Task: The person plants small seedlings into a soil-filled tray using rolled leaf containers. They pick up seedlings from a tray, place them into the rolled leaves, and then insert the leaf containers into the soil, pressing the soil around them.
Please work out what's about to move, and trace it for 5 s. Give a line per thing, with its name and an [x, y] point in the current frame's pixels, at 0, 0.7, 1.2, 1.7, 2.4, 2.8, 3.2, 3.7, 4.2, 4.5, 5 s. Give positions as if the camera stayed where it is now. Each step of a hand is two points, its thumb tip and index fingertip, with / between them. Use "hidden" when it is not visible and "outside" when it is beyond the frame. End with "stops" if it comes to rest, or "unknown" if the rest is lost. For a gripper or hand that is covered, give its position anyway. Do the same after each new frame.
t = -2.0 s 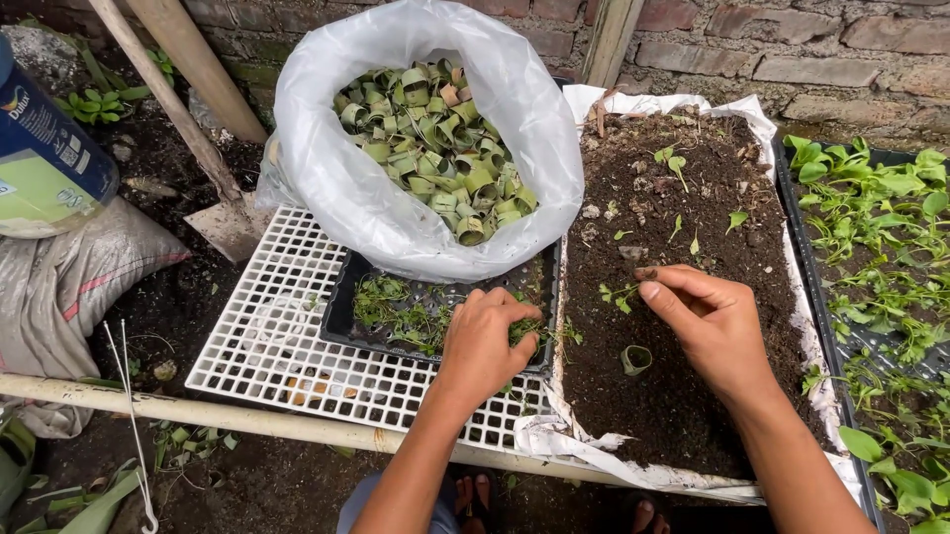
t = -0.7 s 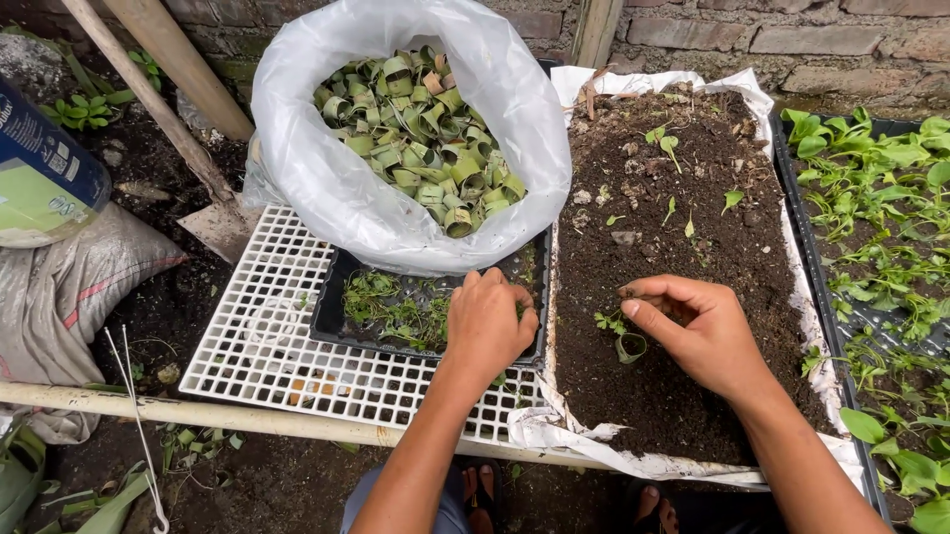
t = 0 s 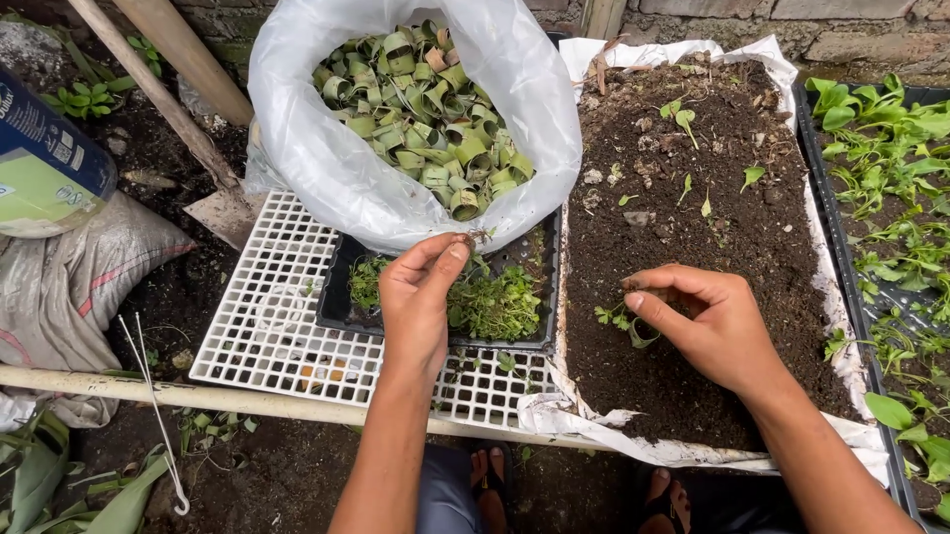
bunch of small seedlings: [613, 316] [601, 336] [599, 323] [640, 288] [600, 328] [592, 330] [557, 319] [622, 321] [636, 315] [639, 309] [631, 310]
handful of dark soil: hidden hidden hidden hidden hidden hidden hidden hidden hidden [706, 350] [708, 297]
left hand: [467, 250]/[468, 239] [602, 317]/[602, 309] [594, 319]/[601, 287] [554, 314]/[562, 302] [619, 339]/[620, 293] [610, 327]/[616, 317] [586, 315]/[588, 303] [636, 327]/[641, 313] [645, 323]/[648, 313] [636, 317]/[645, 317] [636, 326]/[640, 331]
right hand: [631, 299]/[625, 286] [616, 323]/[613, 306] [620, 318]/[616, 310] [679, 289]/[683, 267] [627, 324]/[626, 316] [630, 323]/[626, 316] [738, 333]/[730, 274] [673, 393]/[703, 344] [637, 396]/[647, 386] [695, 323]/[678, 334] [748, 251]/[718, 265]

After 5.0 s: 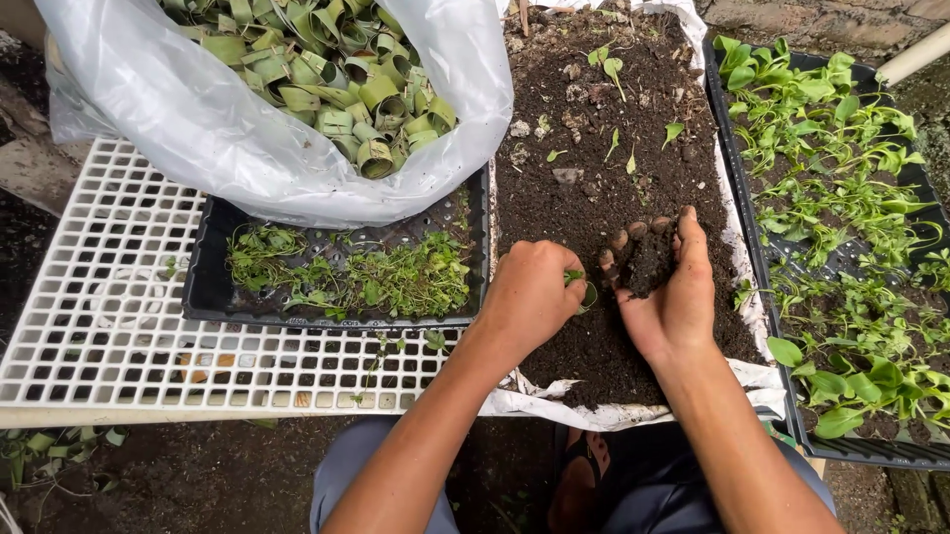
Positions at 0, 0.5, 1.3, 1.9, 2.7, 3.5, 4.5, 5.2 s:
bunch of small seedlings: [573, 277] [569, 276] [569, 277] [576, 280] [548, 279] [554, 287] stops
left hand: [578, 294]/[582, 299] [573, 287]/[577, 290] [581, 280]/[571, 292] [585, 286]/[584, 271] [555, 285]/[558, 270] [563, 294]/[568, 278] [561, 295]/[566, 282] [552, 303]/[566, 287]
right hand: [686, 211]/[657, 226] [721, 221]/[674, 234] [606, 325]/[581, 292] [612, 327]/[585, 298] [608, 343]/[581, 325] [615, 296]/[605, 258] [601, 329]/[572, 306] [606, 323]/[566, 303]

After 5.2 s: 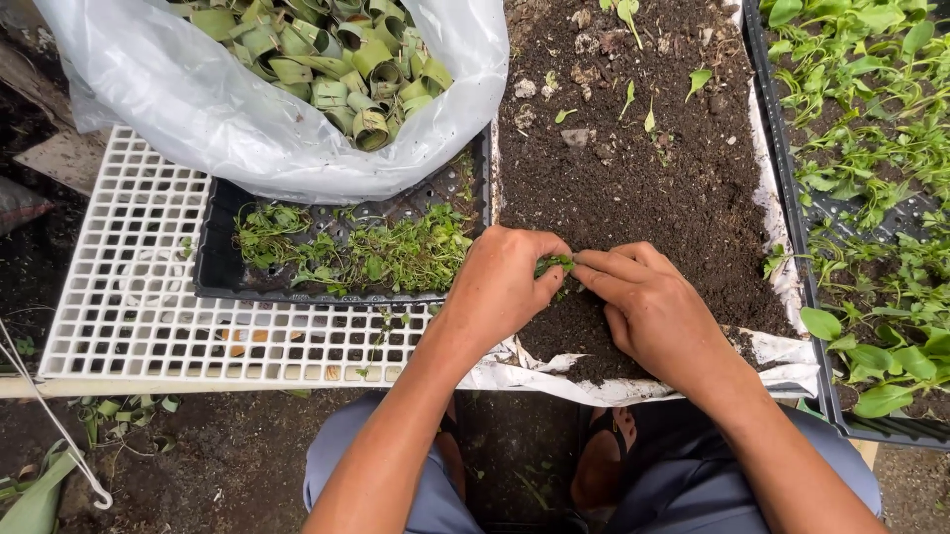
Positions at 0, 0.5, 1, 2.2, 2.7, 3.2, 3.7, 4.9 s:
rolled leaf container: [570, 289] [570, 289] [570, 289] [570, 289] [570, 289] [622, 310] [934, 196] hidden
bunch of small seedlings: [555, 264] [529, 256] [563, 277] [566, 285] [567, 280] [566, 295] [842, 184] [845, 183]
left hand: [553, 277]/[569, 260] [538, 261]/[549, 244] [568, 284]/[583, 272] [569, 285]/[581, 276] [560, 293]/[585, 280] [574, 301]/[594, 278] [576, 294]/[573, 222] [590, 283]/[603, 241]
right hand: [615, 296]/[571, 277] [581, 318]/[580, 277] [621, 298]/[613, 259] [612, 313]/[583, 291] [623, 297]/[587, 283] [594, 318]/[593, 271] [845, 228]/[836, 195] [875, 209]/[852, 186]

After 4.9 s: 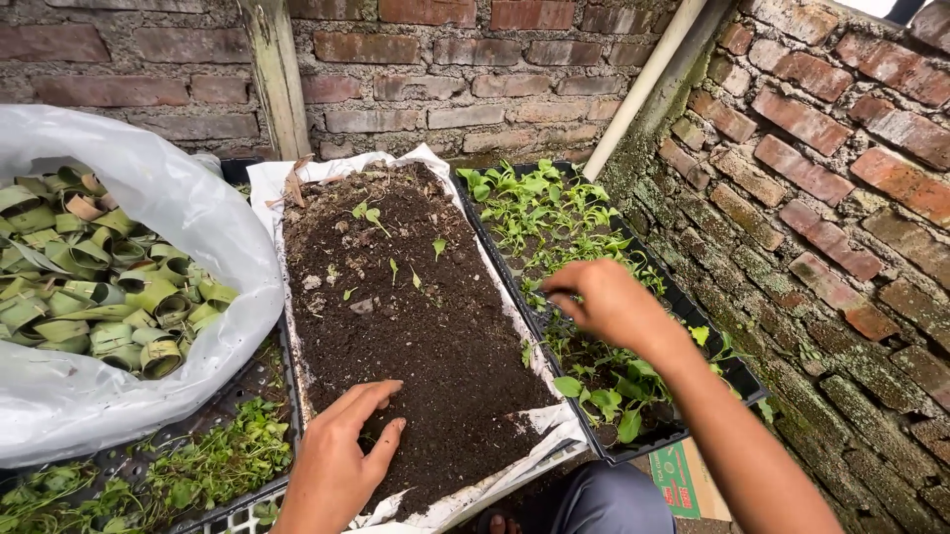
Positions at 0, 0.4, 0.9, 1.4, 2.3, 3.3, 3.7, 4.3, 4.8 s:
left hand: [400, 422]/[401, 384] [396, 421]/[403, 390] [309, 359]/[307, 330] [146, 258]/[154, 275] [367, 394]/[371, 376] [135, 469]/[145, 475] outside [244, 406]/[255, 414] [240, 408]/[252, 406]
right hand: [558, 305]/[543, 294] [418, 413]/[421, 409] [427, 415]/[414, 391] [416, 409]/[407, 395] [422, 423]/[403, 382] [445, 432]/[428, 390] [447, 432]/[430, 393] [437, 437]/[423, 403] [433, 445]/[420, 412]

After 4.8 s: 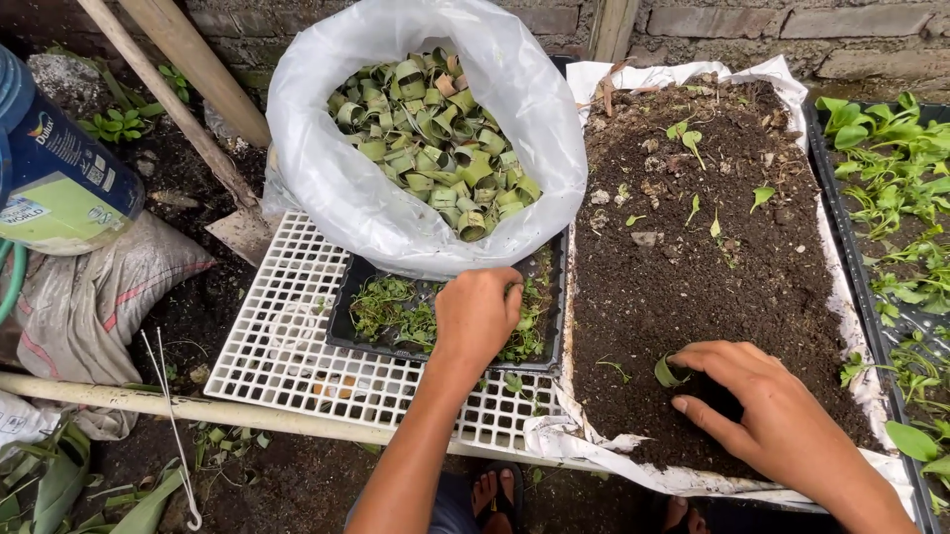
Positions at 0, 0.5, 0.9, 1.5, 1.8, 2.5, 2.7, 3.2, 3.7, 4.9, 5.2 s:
bunch of small seedlings: hidden [546, 289] [605, 335] [676, 343] [685, 326] [666, 356] [667, 360] [653, 368] [652, 376] [612, 365] [615, 363]
left hand: [509, 288]/[517, 291] [533, 291]/[539, 290] [578, 333]/[588, 320] [509, 335]/[502, 308] [436, 309]/[442, 306] [494, 328]/[490, 326] [469, 308]/[468, 316] [488, 309]/[495, 276] [515, 314]/[533, 286] [616, 379]/[615, 346] [614, 372]/[611, 345]
right hand: [677, 406]/[670, 366] [650, 372]/[649, 347] [622, 355]/[619, 350] [678, 348]/[673, 352] [681, 359]/[674, 351] [692, 358]/[684, 345] [695, 362]/[686, 351] [676, 367]/[666, 358] [671, 370]/[660, 363] [635, 394]/[633, 380] [629, 398]/[630, 379]

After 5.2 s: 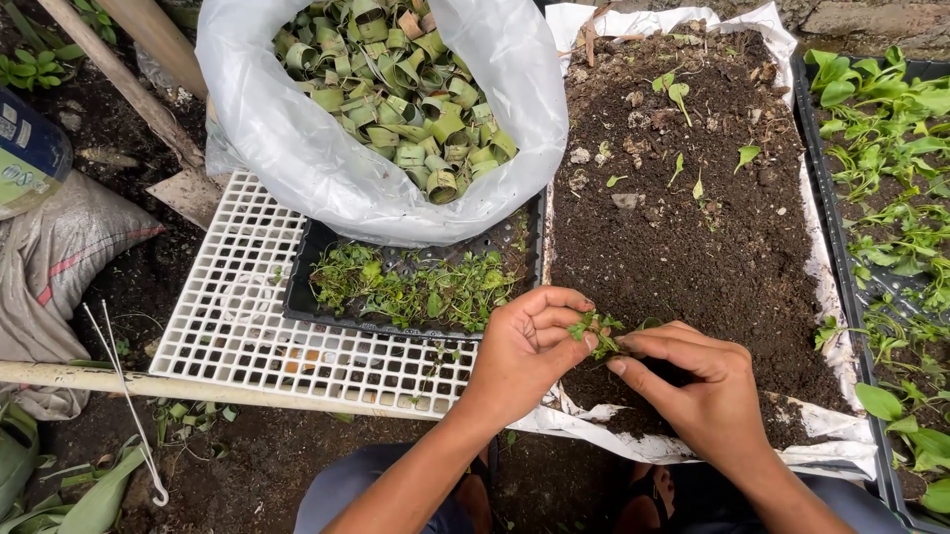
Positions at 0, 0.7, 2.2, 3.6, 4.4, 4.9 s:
bunch of small seedlings: [598, 331] [642, 329] [628, 327] [559, 270] [586, 262] [626, 292]
left hand: [598, 340]/[595, 312] [624, 373]/[625, 362] [467, 277]/[459, 246] [546, 277]/[553, 258] [565, 255]/[577, 254] [606, 286]/[613, 291]
right hand: [612, 366]/[613, 347] [641, 360]/[630, 358] [654, 333]/[648, 319] [650, 348]/[643, 319] [607, 294]/[624, 275] [697, 320]/[689, 299]

